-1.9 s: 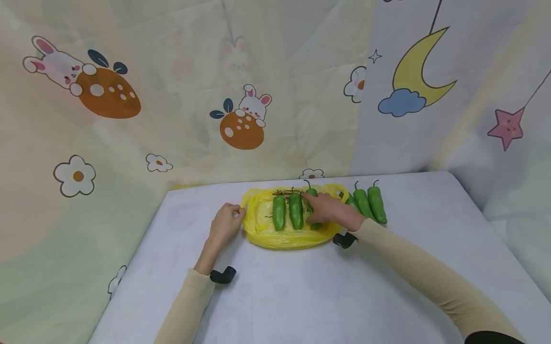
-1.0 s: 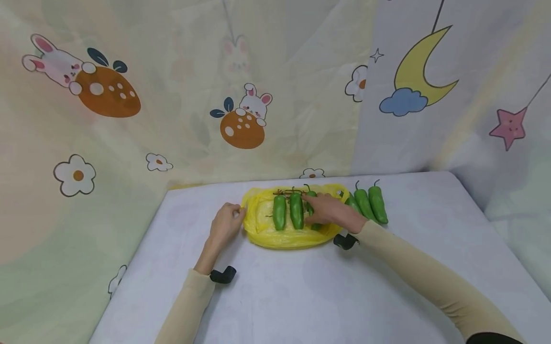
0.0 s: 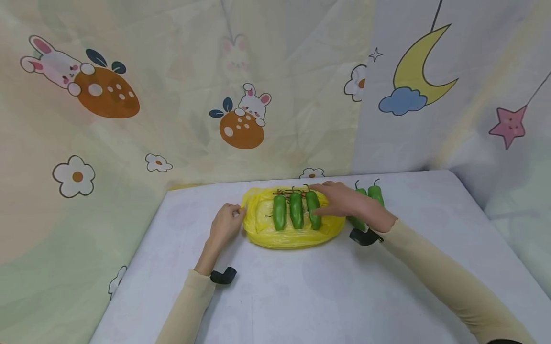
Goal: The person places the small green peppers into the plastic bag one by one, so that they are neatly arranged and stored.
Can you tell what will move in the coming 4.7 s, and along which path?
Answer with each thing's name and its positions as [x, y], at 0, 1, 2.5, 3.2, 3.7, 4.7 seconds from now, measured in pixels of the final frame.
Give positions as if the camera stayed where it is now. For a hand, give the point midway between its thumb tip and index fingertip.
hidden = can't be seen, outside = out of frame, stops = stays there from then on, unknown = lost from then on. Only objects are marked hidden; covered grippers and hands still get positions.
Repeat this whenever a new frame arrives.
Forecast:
right hand: [314, 201] [336, 192] [375, 199] [376, 203] stops

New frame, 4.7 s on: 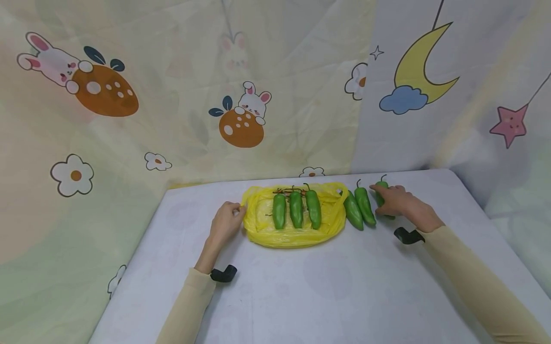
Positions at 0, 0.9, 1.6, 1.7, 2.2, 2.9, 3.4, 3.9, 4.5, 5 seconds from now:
small green pepper: [384, 199] [380, 193] [369, 187] [368, 186] [363, 182] [352, 176] [337, 178] [323, 181] [308, 192] [296, 199]
right hand: [379, 201] [372, 194] [361, 187] [360, 186] [355, 182] [343, 177] [328, 180] [314, 182] [300, 192] [290, 199]

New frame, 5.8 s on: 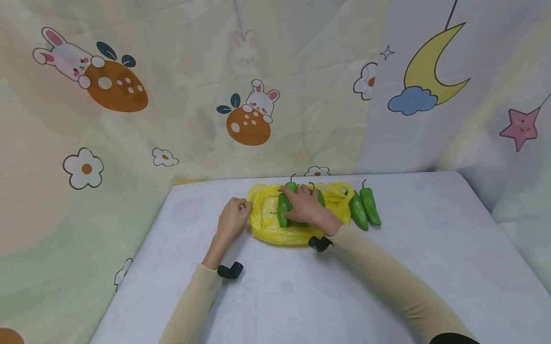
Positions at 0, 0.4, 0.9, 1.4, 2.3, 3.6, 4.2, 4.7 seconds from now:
right hand: [284, 201] [283, 201] [283, 201] [289, 198] [333, 183] [370, 212] stops

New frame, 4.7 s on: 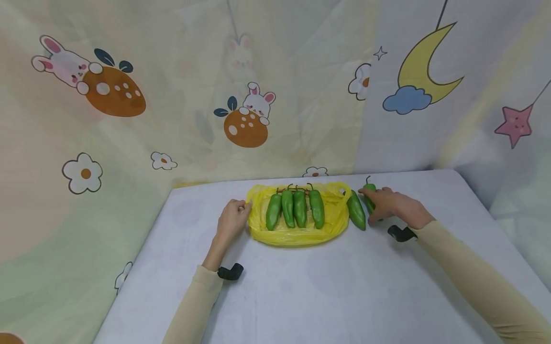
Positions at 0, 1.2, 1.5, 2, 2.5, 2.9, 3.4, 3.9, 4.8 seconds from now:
small green pepper: [371, 200] [368, 188] [363, 188] [339, 188] [337, 187] [337, 187] [335, 184] stops
right hand: [369, 207] [362, 196] [357, 194] [350, 194] [349, 194] [349, 190] [340, 189] [334, 194] [334, 191]

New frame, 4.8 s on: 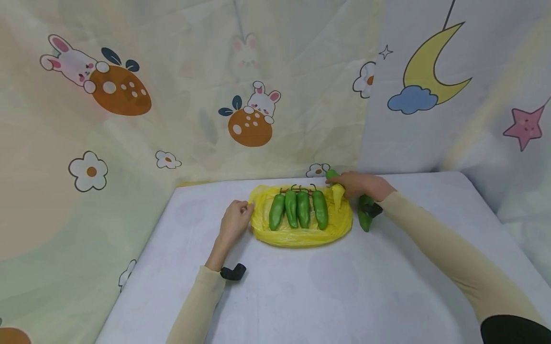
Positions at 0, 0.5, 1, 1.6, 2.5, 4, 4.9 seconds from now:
small green pepper: [338, 182] [342, 176] [345, 170] [331, 172] [303, 196] [299, 202] [300, 203]
right hand: [338, 190] [344, 185] [343, 179] [327, 178] [298, 199] [293, 198] unknown

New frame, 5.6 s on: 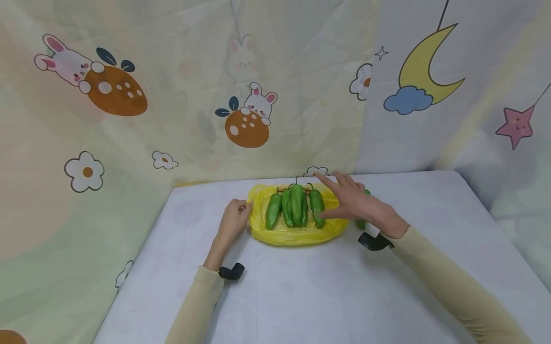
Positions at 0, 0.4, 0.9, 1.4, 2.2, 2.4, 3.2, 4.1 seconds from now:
small green pepper: [362, 220] [362, 220] [362, 220] [362, 220] [362, 210] [362, 210] [365, 206] [361, 196]
right hand: [320, 195] [346, 194] [356, 203] [356, 210] [357, 212] [358, 212] [360, 208] [356, 196]

